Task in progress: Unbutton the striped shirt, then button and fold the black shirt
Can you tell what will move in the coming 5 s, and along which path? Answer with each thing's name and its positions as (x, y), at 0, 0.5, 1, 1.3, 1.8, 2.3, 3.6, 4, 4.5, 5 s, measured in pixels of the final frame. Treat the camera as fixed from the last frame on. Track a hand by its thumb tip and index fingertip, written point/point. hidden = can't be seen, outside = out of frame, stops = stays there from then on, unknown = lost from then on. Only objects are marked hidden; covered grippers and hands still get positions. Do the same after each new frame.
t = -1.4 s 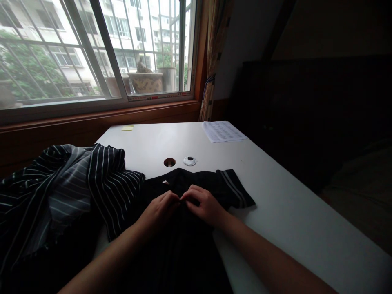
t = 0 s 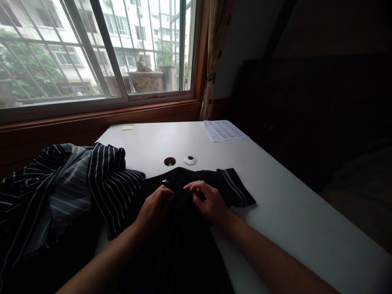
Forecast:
black shirt with striped cuffs: (181, 228) (180, 227) (181, 227) (181, 227) (182, 227) (182, 227) (181, 223) (176, 221) (178, 226) (189, 212)
left hand: (171, 197)/(172, 197) (169, 196)/(171, 195) (174, 201)/(176, 201) (179, 204)/(181, 199) (180, 206)/(182, 204) (181, 207)/(182, 204) (175, 200)/(173, 202) (159, 187)/(160, 196) (153, 200)/(156, 211) (193, 224)/(178, 181)
right hand: (194, 194)/(190, 191) (192, 194)/(186, 189) (194, 192)/(187, 192) (195, 192)/(190, 193) (198, 192)/(192, 193) (189, 199)/(191, 196) (185, 207)/(176, 205) (184, 212)/(179, 197) (180, 229)/(177, 228) (198, 186)/(185, 188)

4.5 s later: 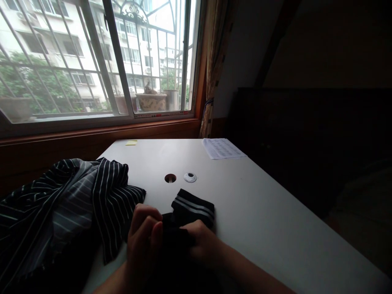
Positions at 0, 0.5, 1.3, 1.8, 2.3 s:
black shirt with striped cuffs: (178, 247) (189, 232) (183, 225) (175, 222) (175, 215)
left hand: (155, 219)/(158, 230) (192, 247)/(178, 199) (174, 214)/(170, 200) (164, 206)/(162, 198) (165, 208)/(159, 192)
right hand: (180, 251)/(176, 250) (198, 205)/(185, 207) (196, 203)/(192, 196) (193, 213)/(186, 194) (183, 232)/(183, 198)

